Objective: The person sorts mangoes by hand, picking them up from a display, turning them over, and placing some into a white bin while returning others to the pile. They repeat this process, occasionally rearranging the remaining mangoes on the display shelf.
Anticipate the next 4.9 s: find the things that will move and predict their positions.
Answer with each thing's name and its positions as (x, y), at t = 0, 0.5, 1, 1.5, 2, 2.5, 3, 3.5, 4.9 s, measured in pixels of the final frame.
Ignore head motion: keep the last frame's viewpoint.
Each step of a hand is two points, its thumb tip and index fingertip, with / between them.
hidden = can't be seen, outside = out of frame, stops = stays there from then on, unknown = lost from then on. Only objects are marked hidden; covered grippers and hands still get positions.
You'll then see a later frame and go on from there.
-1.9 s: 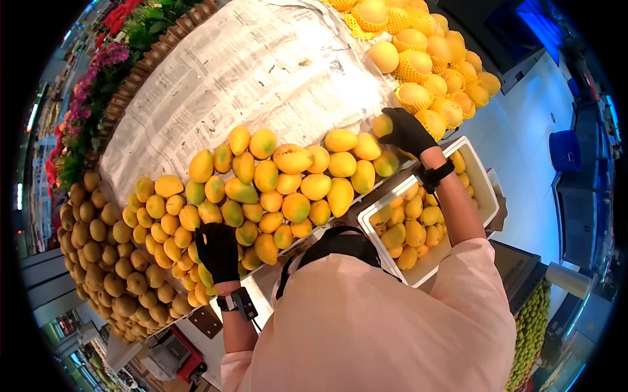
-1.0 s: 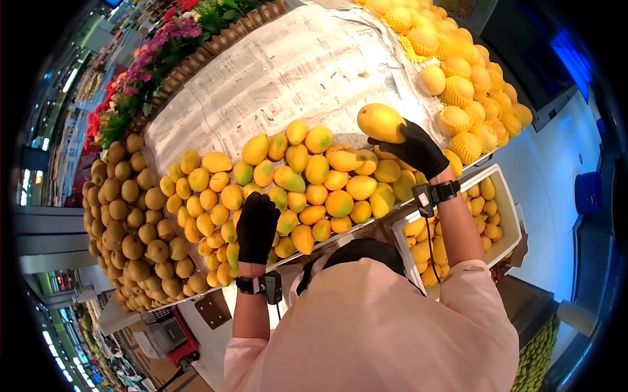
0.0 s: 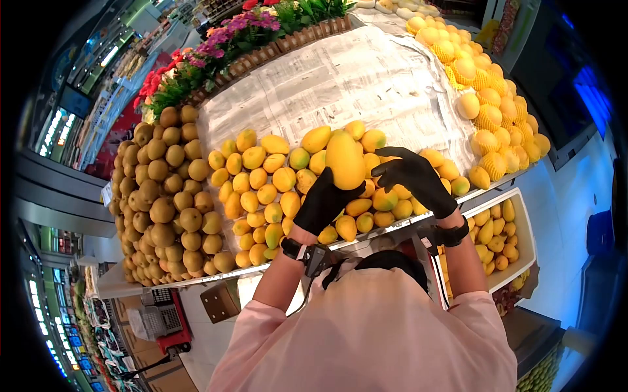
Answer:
large yellow mango: (345, 160) (310, 182) (322, 200) (349, 219) (441, 250) (521, 276) (500, 264) (490, 259) hidden
left hand: (354, 181)/(348, 165) (331, 208)/(331, 190) (316, 214)/(317, 195) (321, 228)/(333, 214) (365, 227)/(374, 217) (405, 231)/(411, 221) (412, 238)/(416, 232) (399, 251)/(406, 246) (307, 223)/(308, 219)
right hand: (391, 173)/(382, 155) (377, 198)/(370, 190) (338, 222)/(340, 200) (359, 225)/(353, 212) (447, 260)/(444, 245) (521, 281)/(523, 270) (502, 261)/(503, 256) (492, 251)/(489, 253) (471, 242)/(469, 240)

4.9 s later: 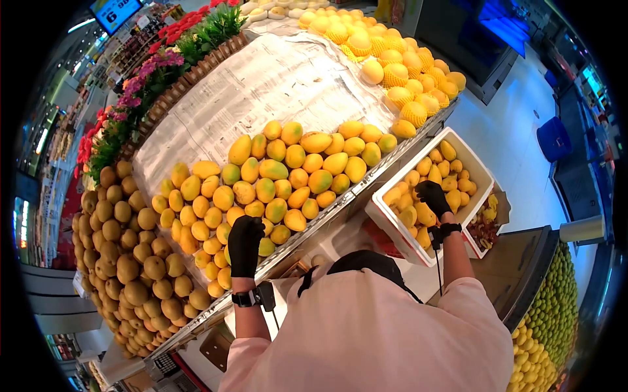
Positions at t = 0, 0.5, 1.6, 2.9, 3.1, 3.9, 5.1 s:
yellow mango with dark spots: (403, 128) (403, 128) (395, 119) (288, 156) (282, 159) (275, 171) (329, 202)
left hand: (253, 223)/(252, 220) (219, 206)/(230, 212) (229, 185)/(241, 192) (268, 169)/(286, 164) (275, 177)/(286, 166) (281, 196)/(256, 172) (343, 221)/(317, 198)
right hand: (419, 187)/(416, 187) (413, 159)/(419, 149) (391, 126)/(396, 113) (292, 162)/(285, 137) (285, 164)/(278, 139) (278, 180)/(280, 161) (333, 216)/(329, 195)

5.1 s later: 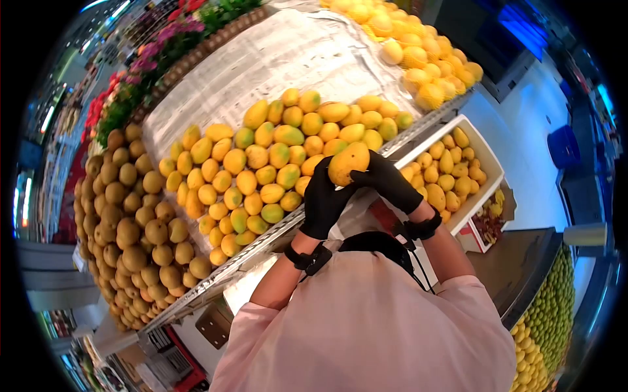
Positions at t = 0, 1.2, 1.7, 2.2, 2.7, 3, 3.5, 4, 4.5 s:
yellow mango with dark spots: (348, 164) (486, 174) hidden hidden hidden hidden hidden hidden hidden
left hand: (361, 184)/(335, 160) (400, 198)/(394, 188) (377, 206)/(367, 196) (371, 205)/(365, 198) (380, 188)/(381, 190) (370, 188)/(372, 190) (321, 187)/(327, 186) (267, 200)/(274, 197) (248, 185)/(255, 182)
right hand: (353, 175)/(349, 156) (482, 173)/(479, 174) (439, 154)/(443, 159) (436, 151)/(441, 152) (453, 148)/(451, 148) (449, 159)/(445, 157) (439, 167)/(436, 171) (421, 159)/(420, 156) (387, 105)/(388, 97)

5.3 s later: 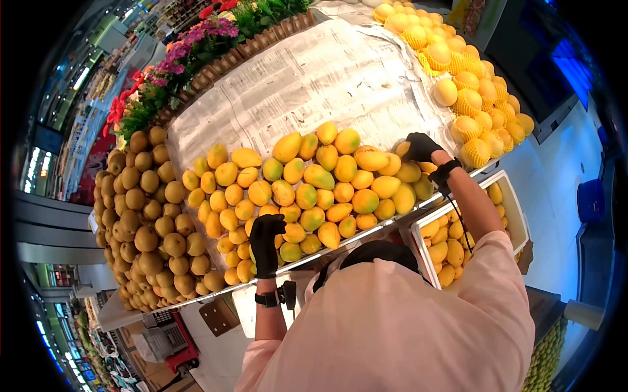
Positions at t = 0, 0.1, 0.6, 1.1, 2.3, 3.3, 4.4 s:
small yellow mango: (404, 149) (406, 143) (406, 153) (362, 211) (271, 264) (317, 269) (501, 277)
left hand: (271, 223)/(279, 219) (268, 222)/(276, 217) (276, 230)/(283, 228) (290, 247)/(297, 248) (289, 284)/(290, 258) (292, 272)/(300, 251) (386, 251)/(392, 255)
right hand: (404, 158)/(408, 144) (406, 151)/(412, 138) (406, 162)/(405, 145) (353, 225)/(359, 212) (298, 282)/(289, 249) (321, 282)/(327, 253) (493, 281)/(497, 272)

